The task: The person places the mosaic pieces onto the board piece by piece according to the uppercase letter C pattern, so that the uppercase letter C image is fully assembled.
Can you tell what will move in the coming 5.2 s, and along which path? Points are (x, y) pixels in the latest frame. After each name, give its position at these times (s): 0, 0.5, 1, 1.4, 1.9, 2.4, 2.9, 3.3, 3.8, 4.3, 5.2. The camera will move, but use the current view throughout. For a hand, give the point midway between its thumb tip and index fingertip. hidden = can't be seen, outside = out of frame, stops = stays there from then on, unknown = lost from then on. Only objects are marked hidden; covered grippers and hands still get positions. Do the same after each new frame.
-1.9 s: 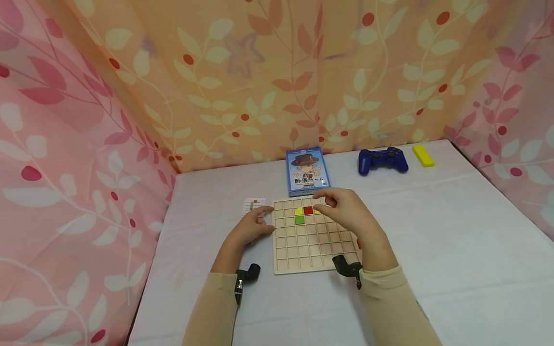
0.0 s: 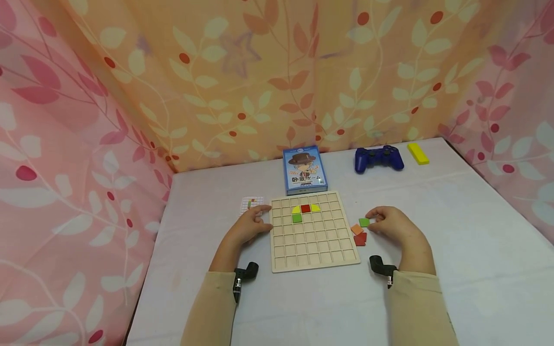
green square tile: (364, 222) (364, 219) (354, 206) (342, 201) (325, 202) (308, 211) (299, 224) stops
right hand: (368, 225) (368, 220) (358, 208) (345, 203) (328, 204) (310, 213) (302, 225) (301, 229) (301, 229) (301, 229) (310, 215)

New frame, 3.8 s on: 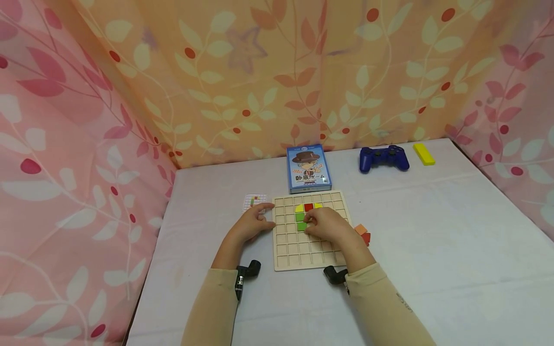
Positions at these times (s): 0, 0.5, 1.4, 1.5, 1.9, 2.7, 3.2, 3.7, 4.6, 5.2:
right hand: (304, 229) (305, 228) (314, 214) (317, 212) (337, 210) (368, 239) stops

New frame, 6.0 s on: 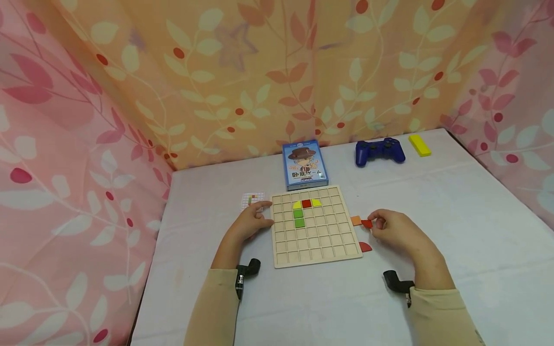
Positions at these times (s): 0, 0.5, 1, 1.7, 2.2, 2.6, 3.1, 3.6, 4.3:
red quarter-circle tile: (367, 224) (361, 210) (344, 201) (314, 205) (301, 221) (301, 231) stops
right hand: (372, 228) (368, 214) (350, 204) (318, 209) (304, 225) (302, 233) (305, 236) (303, 235) (308, 227)

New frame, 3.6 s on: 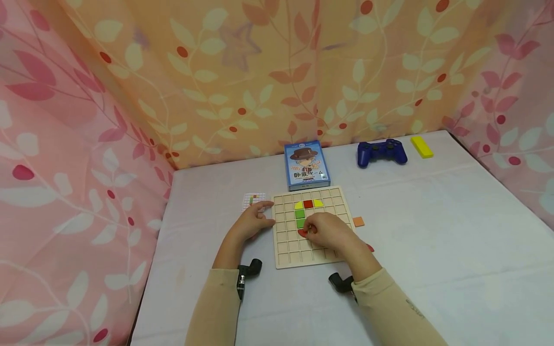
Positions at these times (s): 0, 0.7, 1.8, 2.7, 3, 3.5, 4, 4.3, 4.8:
orange square tile: (358, 222) (358, 222) (359, 221) (357, 202) (351, 198) (329, 208) (315, 223) (314, 230) (314, 230)
right hand: (305, 235) (310, 227) (358, 216) (360, 205) (353, 201) (330, 211) (317, 226) (315, 232) (315, 234)

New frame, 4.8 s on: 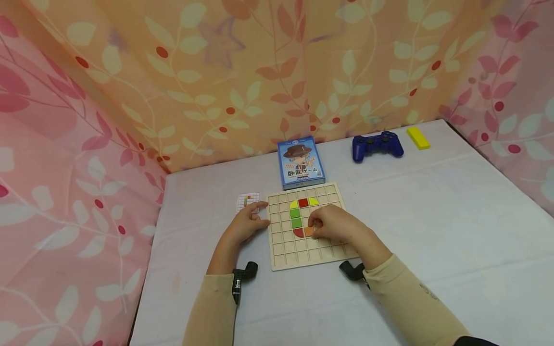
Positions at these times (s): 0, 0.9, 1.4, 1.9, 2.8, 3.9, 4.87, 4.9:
red quarter-circle tile: (364, 246) (364, 246) (364, 246) (364, 246) (364, 247) (369, 234) stops
right hand: (310, 234) (315, 229) (328, 219) (348, 211) (363, 246) (365, 239) stops

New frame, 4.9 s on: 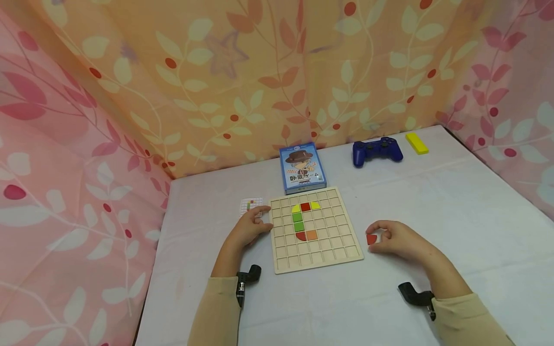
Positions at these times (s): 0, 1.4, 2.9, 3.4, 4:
red quarter-circle tile: (371, 238) (359, 202) (322, 229) stops
right hand: (369, 242) (355, 206) (319, 235) stops

